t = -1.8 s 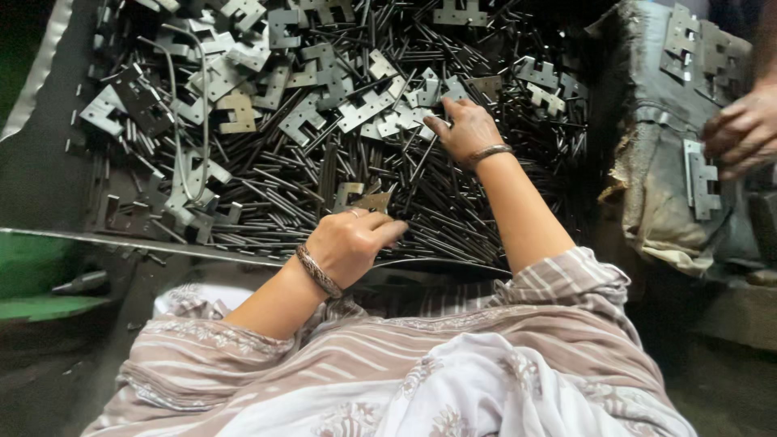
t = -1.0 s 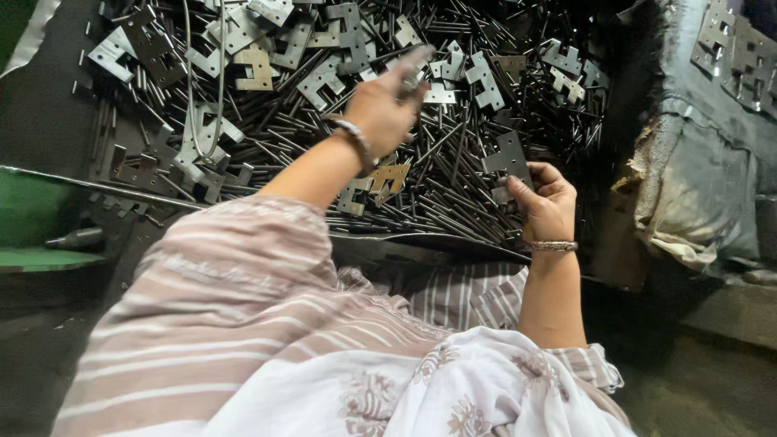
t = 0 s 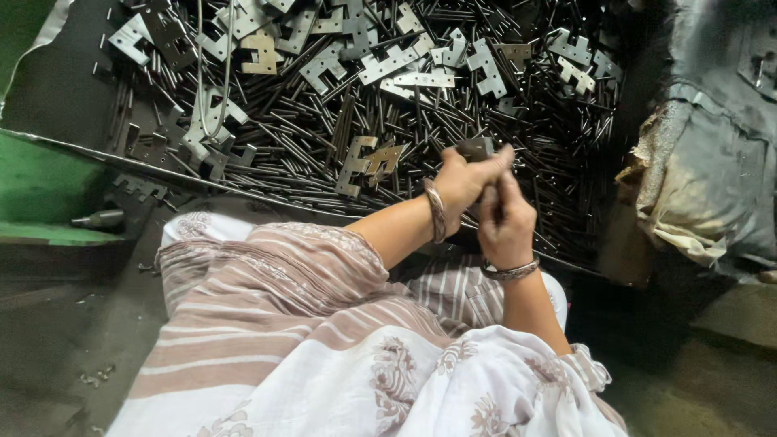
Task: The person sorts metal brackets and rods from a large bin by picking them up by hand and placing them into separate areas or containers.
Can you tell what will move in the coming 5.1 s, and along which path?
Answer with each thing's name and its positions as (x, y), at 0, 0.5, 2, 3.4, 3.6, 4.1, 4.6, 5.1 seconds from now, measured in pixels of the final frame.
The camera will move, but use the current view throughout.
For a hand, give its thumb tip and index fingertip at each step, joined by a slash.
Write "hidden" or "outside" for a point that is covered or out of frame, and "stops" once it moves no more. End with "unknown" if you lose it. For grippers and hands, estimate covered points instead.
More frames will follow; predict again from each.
dark steel hinge bracket: (476, 151) (766, 160) (736, 174) stops
brass-toned hinge bracket: (354, 165) hidden (336, 152) hidden hidden hidden hidden hidden
dark steel hinge bracket: hidden hidden hidden hidden hidden (528, 134) (575, 147) (547, 183)
left hand: (506, 150)/(478, 154) (390, 159)/(403, 129) (328, 107)/(352, 107) (369, 200)/(355, 161) (374, 205)/(362, 157) (367, 161)/(392, 138) (375, 159)/(379, 152) (385, 177)/(402, 154)
right hand: (488, 189)/(500, 155) (746, 189)/(775, 168) (481, 164)/(459, 149) (642, 133)/(651, 116) (534, 138)/(542, 113) (528, 147)/(521, 134) (601, 169)/(612, 160) (539, 194)/(547, 171)

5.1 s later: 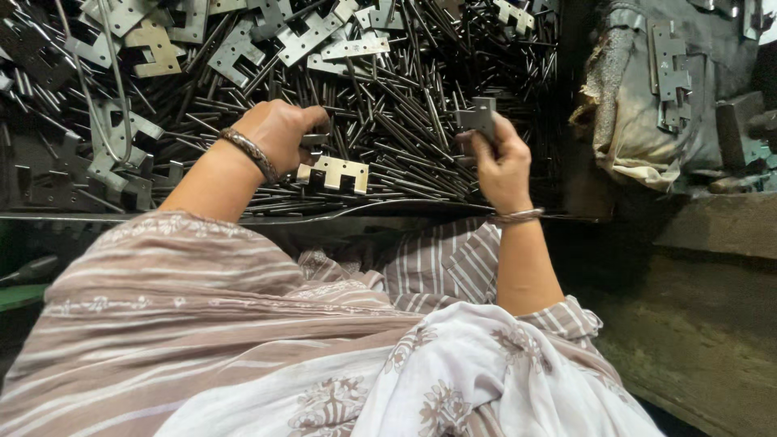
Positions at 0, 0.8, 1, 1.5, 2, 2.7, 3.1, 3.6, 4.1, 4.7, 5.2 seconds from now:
brass hinge bracket: (335, 174) (335, 174) (335, 174) (335, 174) (335, 174) (349, 174) (309, 106) (356, 87) (388, 138) (354, 157) (411, 126)
grey steel hinge bracket: (314, 137) (248, 142) (268, 96) (309, 150) (326, 160) (671, 69) (714, 61) (709, 81) (709, 81) hidden hidden
dark steel hinge bracket: (478, 121) (460, 139) (423, 128) (392, 120) (358, 123) hidden hidden hidden hidden hidden hidden
dark steel hinge bracket: hidden hidden hidden hidden hidden hidden hidden (486, 169) (506, 147) (367, 158) hidden
left hand: (310, 158)/(321, 128) (258, 153)/(261, 144) (241, 129)/(226, 94) (314, 132)/(307, 94) (325, 131)/(346, 116) (331, 177)/(347, 150) (293, 129)/(295, 110) (377, 119)/(376, 107) (375, 140)/(381, 129) (342, 117)/(380, 118) (149, 100)/(38, 61)
right hand: (473, 135)/(476, 109) (463, 152)/(469, 142) (434, 141)/(439, 134) (391, 134)/(392, 125) (368, 138)/(362, 110) (679, 61)/(704, 36) (716, 54)/(718, 47) (494, 158)/(491, 149) (524, 132)/(514, 129) (375, 180)/(368, 121) (435, 138)/(417, 109)

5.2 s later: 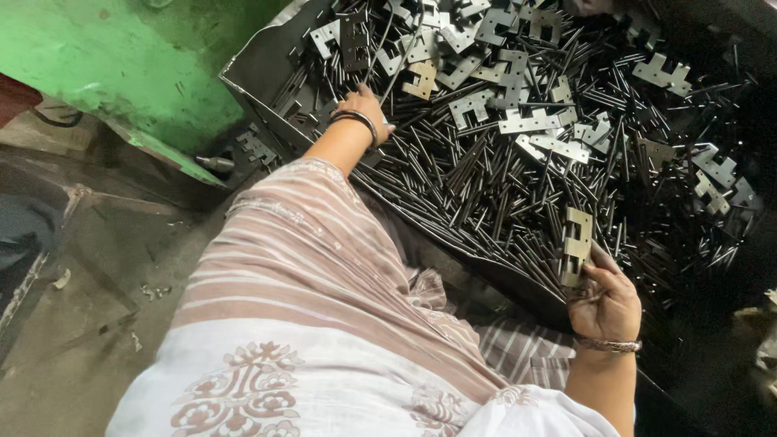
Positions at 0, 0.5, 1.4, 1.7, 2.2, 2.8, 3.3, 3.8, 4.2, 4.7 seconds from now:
bent wire hook tool: (398, 58) (429, 124) (543, 188) (647, 180) (525, 80) (406, 61) (508, 23) (472, 29) (511, 131) (582, 118)
brass hinge bracket: (575, 246) (644, 271) outside hidden hidden hidden hidden hidden hidden hidden
left hand: (393, 129)/(356, 80) (435, 156)/(417, 154) (509, 244)/(519, 237) (550, 276)/(551, 254) (362, 89)/(365, 64) (386, 112)/(389, 89) (384, 104)/(390, 84) (380, 101)/(383, 77) (380, 103)/(382, 78) (377, 102)/(383, 86)
right hand: (590, 268)/(585, 238) (636, 292)/(642, 266) outside (574, 194)/(589, 158) (526, 142)/(543, 98) (443, 103)/(433, 44) (517, 96)/(539, 34) (492, 90)/(504, 31) (554, 191)/(558, 126) (573, 197)/(618, 146)

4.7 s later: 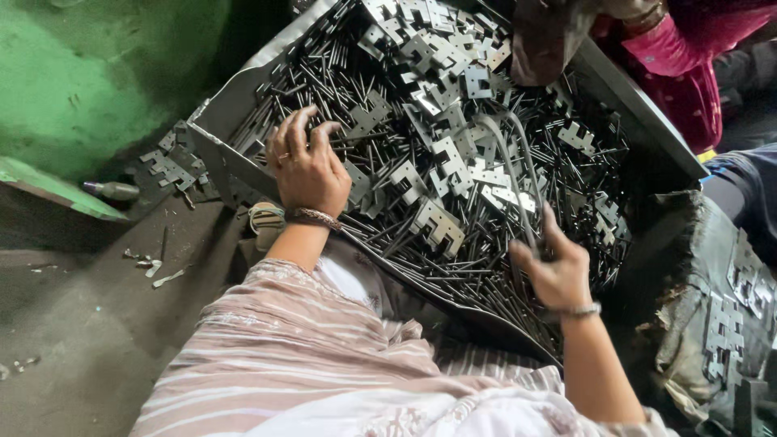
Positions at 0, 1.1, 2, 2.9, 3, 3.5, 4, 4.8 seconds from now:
bent wire hook tool: (516, 176) (440, 250) (403, 81) (476, 252) (494, 239) (400, 39) (403, 99) (434, 161)
right hand: (513, 248)/(545, 203) (485, 316)/(485, 259) (418, 139)/(440, 77) (510, 312)/(513, 257) (509, 299)/(519, 249) (397, 92)/(436, 53) (432, 147)/(444, 101) (442, 214)/(464, 178)

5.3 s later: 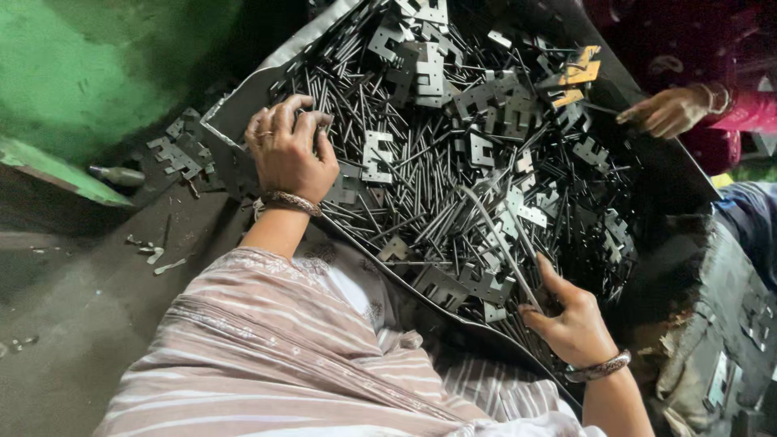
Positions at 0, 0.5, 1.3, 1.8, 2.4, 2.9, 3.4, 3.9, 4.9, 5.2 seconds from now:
bent wire hook tool: (504, 240) (376, 88) (472, 252) (588, 268) (656, 304) (621, 300) (556, 323) (649, 295) (573, 288) (513, 289)
left hand: (323, 132)/(324, 124) (323, 134)/(327, 128) (312, 141)/(314, 134) (313, 179)/(323, 170) (320, 181)/(326, 177) (320, 187)/(324, 182) (321, 180)/(326, 176) (324, 176)/(328, 173) (341, 179)/(343, 175) (341, 179)/(342, 175)
right hand: (521, 305)/(537, 247) (403, 125)/(405, 76) (502, 318)/(516, 262) (549, 321)/(588, 300) (625, 309)/(620, 329) (584, 320)/(584, 325) (529, 379)/(573, 354) (607, 313)/(635, 323) (548, 313)/(586, 300) (492, 335)/(543, 305)

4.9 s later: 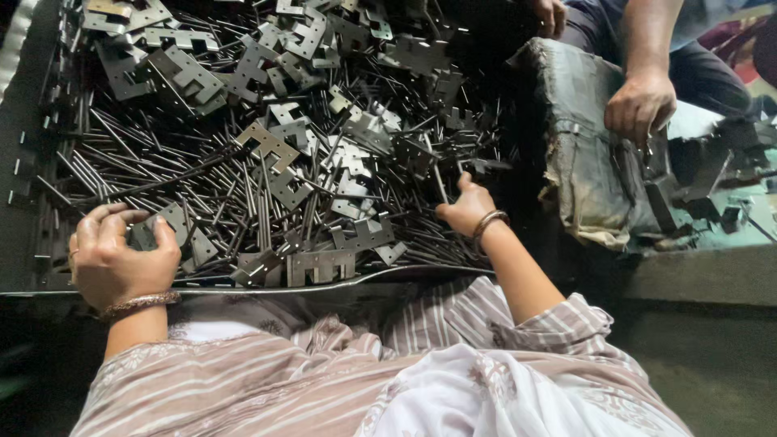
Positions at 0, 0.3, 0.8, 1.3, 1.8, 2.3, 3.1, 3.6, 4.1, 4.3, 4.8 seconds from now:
bent wire hook tool: (447, 172) (394, 211) (379, 141) (352, 156) (397, 215) (432, 193) (27, 265) outside stops
pale brass hinge bracket: hidden hidden hidden hidden hidden hidden hidden hidden (248, 236) (261, 236) (248, 215)
left hand: (150, 234)/(148, 229) (152, 232)/(150, 229) (146, 228)/(137, 228) (137, 223)/(125, 225) (136, 225)/(129, 227) (194, 222)/(179, 203) (259, 208)/(244, 188) (239, 205)/(225, 195) (259, 246)/(244, 232) (259, 229)/(252, 223) (235, 187)/(262, 184)
right hand: (441, 207)/(469, 171) (402, 262)/(429, 205) (389, 195)/(417, 137) (379, 195)/(387, 146) (408, 275)/(433, 216) (432, 243)/(456, 200) (64, 292)/(57, 216) (275, 187)/(265, 163) (428, 215)/(432, 200) (402, 225)/(407, 204) (382, 223)/(369, 212)

